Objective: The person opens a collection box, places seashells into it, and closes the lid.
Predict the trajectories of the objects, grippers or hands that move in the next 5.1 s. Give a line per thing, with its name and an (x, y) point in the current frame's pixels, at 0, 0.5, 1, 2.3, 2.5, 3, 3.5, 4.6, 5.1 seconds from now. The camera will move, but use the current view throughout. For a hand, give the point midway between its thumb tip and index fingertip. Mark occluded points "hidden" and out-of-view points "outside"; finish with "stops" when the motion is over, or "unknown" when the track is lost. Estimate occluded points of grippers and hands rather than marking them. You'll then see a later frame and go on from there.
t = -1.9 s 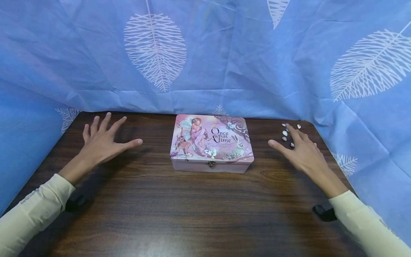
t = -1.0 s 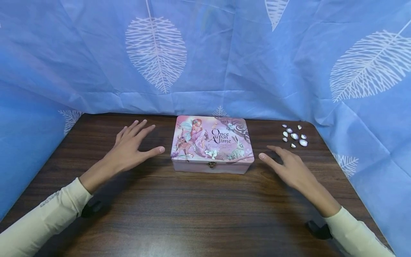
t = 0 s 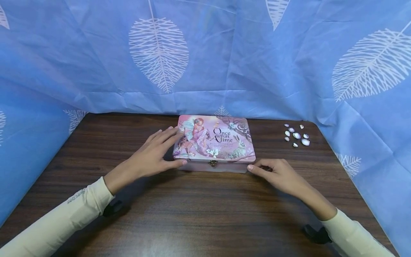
left hand: (189, 147) (195, 149) (198, 151) (197, 152) (197, 152) (197, 150) (197, 150) (193, 136) (189, 126)
right hand: (254, 170) (243, 176) (232, 177) (222, 178) (224, 179) (239, 166) (253, 147) (259, 135) (261, 127)

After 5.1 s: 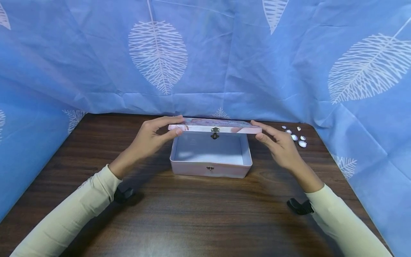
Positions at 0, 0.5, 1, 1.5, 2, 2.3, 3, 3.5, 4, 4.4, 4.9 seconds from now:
pink tin box with hinged lid: (212, 147) (213, 145) (215, 142) (215, 139) (213, 140) (213, 142) (214, 145) (214, 146) (214, 151) (213, 157) (214, 158)
left hand: (187, 126) (178, 114) (179, 109) (179, 109) (178, 109) (178, 110) (180, 110) (181, 112) (182, 116) (183, 122) (184, 123)
right hand: (259, 128) (260, 116) (264, 108) (262, 112) (257, 115) (258, 114) (257, 113) (256, 113) (253, 118) (250, 124) (249, 126)

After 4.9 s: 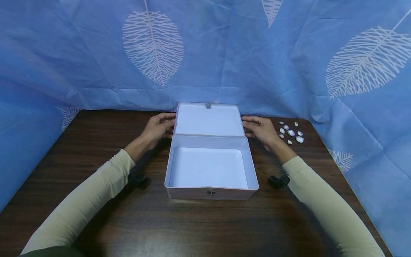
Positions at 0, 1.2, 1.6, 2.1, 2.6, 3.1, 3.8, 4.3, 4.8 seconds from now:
left hand: (181, 118) (180, 118) (176, 119) (175, 125) (174, 132) (173, 139) (180, 146) stops
right hand: (246, 120) (251, 121) (259, 124) (268, 129) (276, 131) (289, 130) (303, 131) (308, 133) (308, 137)

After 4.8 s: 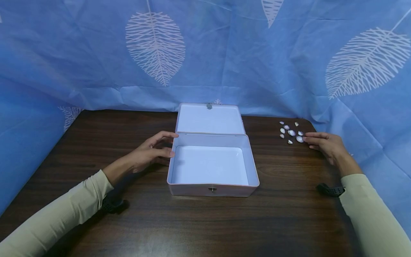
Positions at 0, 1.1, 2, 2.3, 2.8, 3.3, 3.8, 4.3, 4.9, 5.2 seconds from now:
large round white seashell: (299, 139) (299, 139) (299, 135) (298, 135) (293, 134) (282, 132) (267, 131) (254, 130) (242, 130) (237, 132)
right hand: (308, 136) (302, 141) (303, 138) (301, 137) (297, 136) (287, 132) (271, 133) (259, 132) (247, 132) (243, 134)

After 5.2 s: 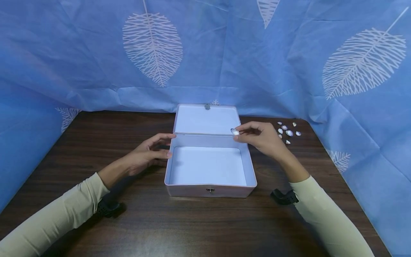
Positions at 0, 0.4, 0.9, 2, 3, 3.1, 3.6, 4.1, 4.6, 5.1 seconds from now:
large round white seashell: (235, 132) (225, 136) (217, 139) (203, 151) stops
right hand: (240, 134) (231, 138) (221, 142) (227, 139) (257, 137) (260, 137) (271, 136) (282, 135) (291, 136) (294, 139)

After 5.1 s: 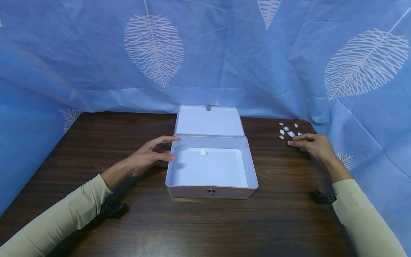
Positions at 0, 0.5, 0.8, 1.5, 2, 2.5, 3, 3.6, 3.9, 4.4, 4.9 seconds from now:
small pointed white seashell: (289, 143) (289, 143) (289, 142) (288, 140) (281, 135) (269, 133) (256, 134) (248, 134) (245, 133) (234, 136) (223, 141)
right hand: (295, 140) (295, 142) (295, 142) (292, 140) (287, 135) (273, 133) (260, 135) (252, 135) (250, 134) (238, 138) (227, 143)

